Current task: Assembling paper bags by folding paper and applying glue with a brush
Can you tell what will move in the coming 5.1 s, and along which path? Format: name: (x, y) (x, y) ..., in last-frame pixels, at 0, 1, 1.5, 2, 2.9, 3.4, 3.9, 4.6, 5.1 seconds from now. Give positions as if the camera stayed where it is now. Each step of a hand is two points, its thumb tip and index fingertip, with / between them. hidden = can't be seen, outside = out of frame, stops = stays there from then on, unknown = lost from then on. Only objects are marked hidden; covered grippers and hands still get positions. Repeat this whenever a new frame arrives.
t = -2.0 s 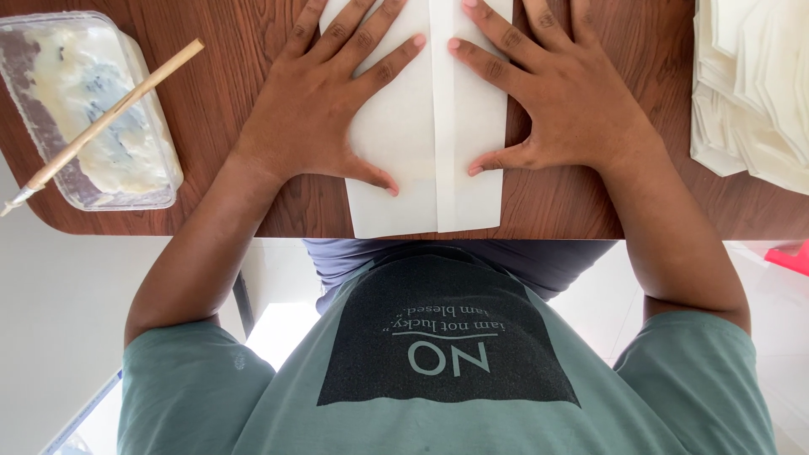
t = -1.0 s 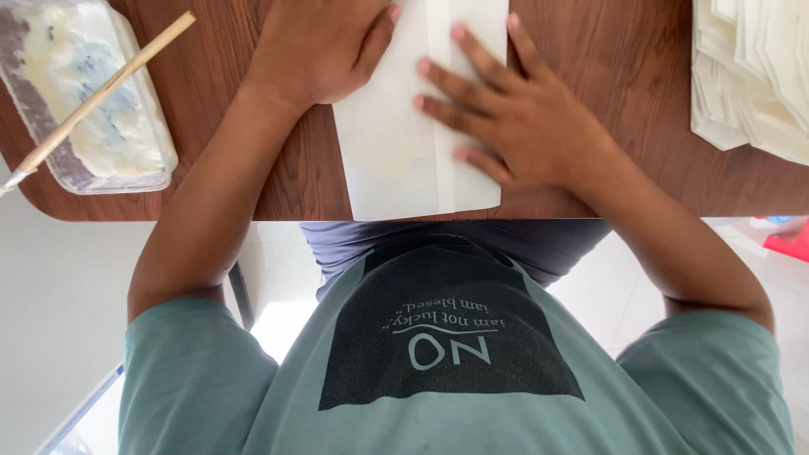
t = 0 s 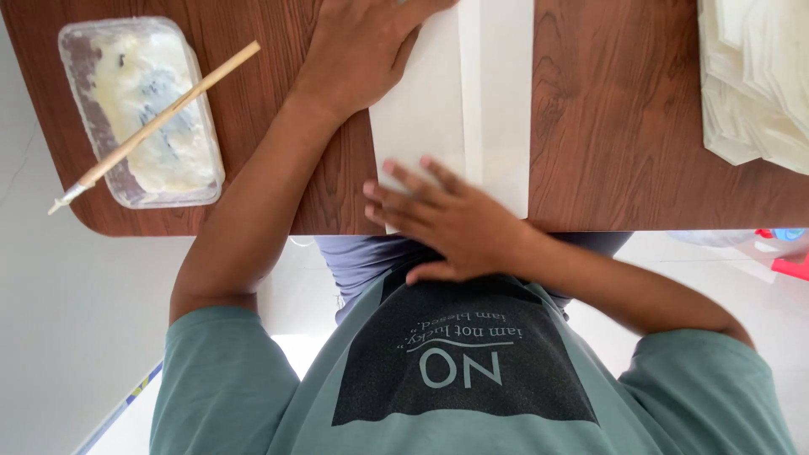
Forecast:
wooden-handled glue brush: (154, 125) (154, 125) (134, 123) (257, 115) (322, 171) (350, 149) (366, 94) (352, 164) (331, 143)
clear plastic tub of white glue: (142, 114) (142, 114) (142, 114) (142, 114) (198, 111) (193, 112) (194, 110) (178, 113) (177, 113)
folded white paper sheet: (450, 107) (481, 98) (454, 92) stops
right hand: (405, 285)/(366, 203) (506, 162)/(510, 148) (247, 206)/(242, 188) (90, 157)/(85, 148) (210, 189)/(207, 164) (207, 148)/(219, 136) (204, 118)/(225, 113) (211, 170)/(225, 150) (177, 159)/(185, 148)

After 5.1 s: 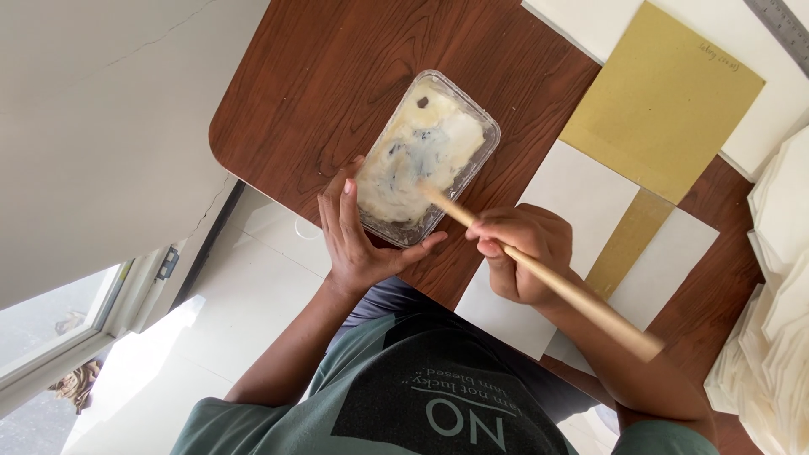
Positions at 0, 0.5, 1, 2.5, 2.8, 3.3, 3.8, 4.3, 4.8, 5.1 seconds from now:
wooden-handled glue brush: (525, 260) (548, 270) (607, 257) (538, 282) (577, 288) (751, 207) outside (773, 283) outside outside
clear plastic tub of white glue: (421, 158) (423, 159) (422, 158) (442, 161) (440, 158) (427, 148) (429, 158) stops
left hand: (436, 233)/(349, 186) (439, 231)/(348, 179) (444, 230)/(348, 179) (459, 229)/(377, 179) (457, 227)/(370, 169) (452, 222)/(353, 147) (513, 304)/(494, 241) (563, 310)/(597, 247) (571, 308)/(600, 246) (574, 312)/(599, 242)
right hand: (486, 242)/(477, 227) (491, 259)/(475, 244) (534, 242)/(515, 227) (512, 266)/(509, 254) (552, 263)/(544, 248) outside outside (767, 280)/(759, 269) outside/(780, 308) outside

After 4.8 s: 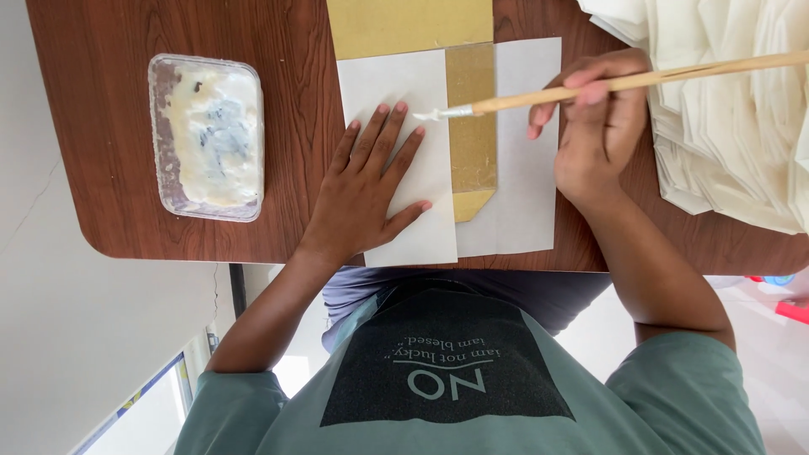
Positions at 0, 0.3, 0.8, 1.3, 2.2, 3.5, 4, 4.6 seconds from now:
wooden-handled glue brush: (613, 85) (618, 80) (590, 226) (549, 230) (535, 248) (549, 223) (571, 213) (580, 125)
left hand: (433, 200)/(423, 127) (440, 202)/(423, 124) (439, 195)/(419, 120) (443, 197)/(419, 117) (446, 204)/(420, 117) (428, 196)/(412, 95) (427, 209)/(415, 95) (426, 205)/(418, 96)
right hand: (595, 84)/(574, 83) (619, 77)/(596, 72) (527, 213)/(522, 195) (493, 223)/(496, 212) (480, 219)/(492, 200) (506, 200)/(508, 182) (500, 197)/(498, 187) (519, 123)/(514, 118)

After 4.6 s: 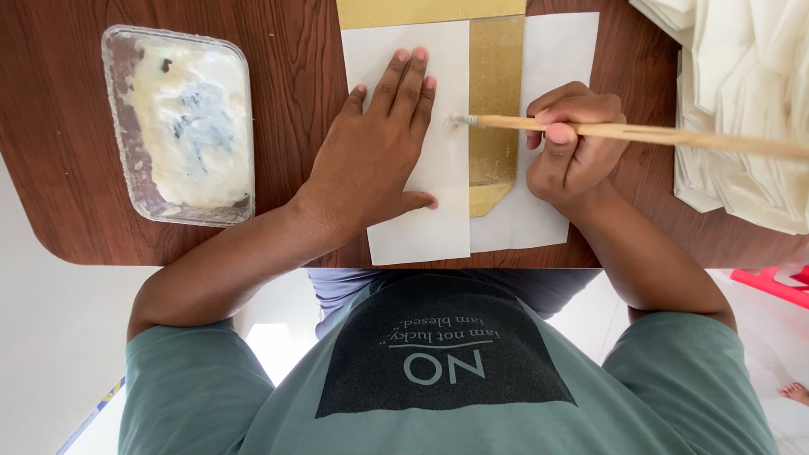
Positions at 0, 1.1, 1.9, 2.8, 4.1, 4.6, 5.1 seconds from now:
wooden-handled glue brush: (626, 133) (627, 104) (621, 184) (601, 137) (610, 148) (586, 142) (590, 193)
left hand: (433, 201)/(431, 80) (442, 204)/(433, 79) (442, 206)/(434, 74) (443, 208)/(433, 67) (443, 191)/(434, 55) stops
right hand: (557, 127)/(545, 116) (582, 117)/(559, 122) (567, 160)/(556, 143) (551, 101)/(557, 104) (557, 109)/(567, 98) (542, 107)/(553, 97) (533, 166)/(531, 149)

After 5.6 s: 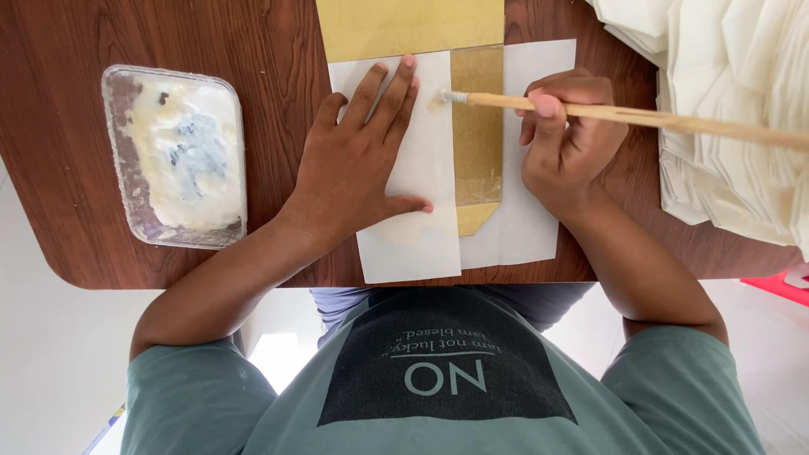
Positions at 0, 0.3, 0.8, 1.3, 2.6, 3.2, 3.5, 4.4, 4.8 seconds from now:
wooden-handled glue brush: (619, 115) (577, 147) (557, 244) (611, 138) (604, 107) (569, 266) (589, 120) (567, 224) (597, 179)
right hand: (551, 96)/(538, 101) (520, 111)/(521, 101) (493, 221)/(498, 198) (547, 136)/(535, 143) (544, 119)/(528, 129) (498, 240)/(498, 221) (548, 124)/(533, 144) (514, 186)/(508, 175) (522, 195)/(517, 203)

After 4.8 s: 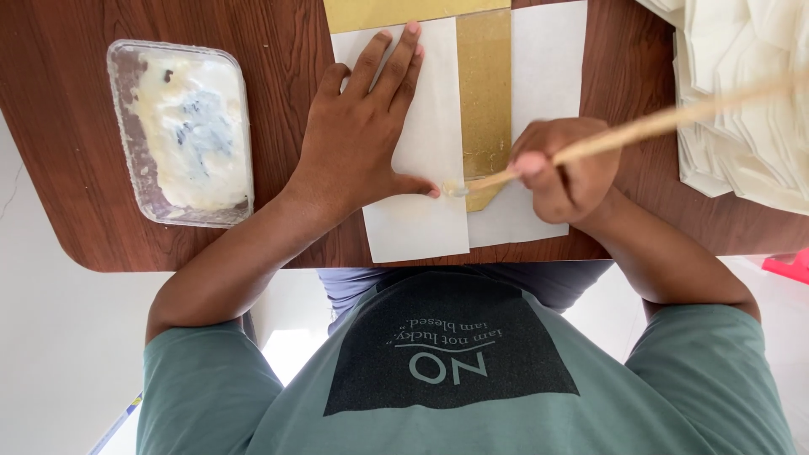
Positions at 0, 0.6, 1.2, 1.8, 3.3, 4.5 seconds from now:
wooden-handled glue brush: (613, 138) (561, 211) (622, 95) (576, 255) (607, 200) (631, 117)
right hand: (533, 158)/(529, 170) (495, 187)/(503, 168) (553, 104)/(529, 117) (506, 228)/(506, 208) (526, 196)/(513, 187) (564, 151)/(537, 148)

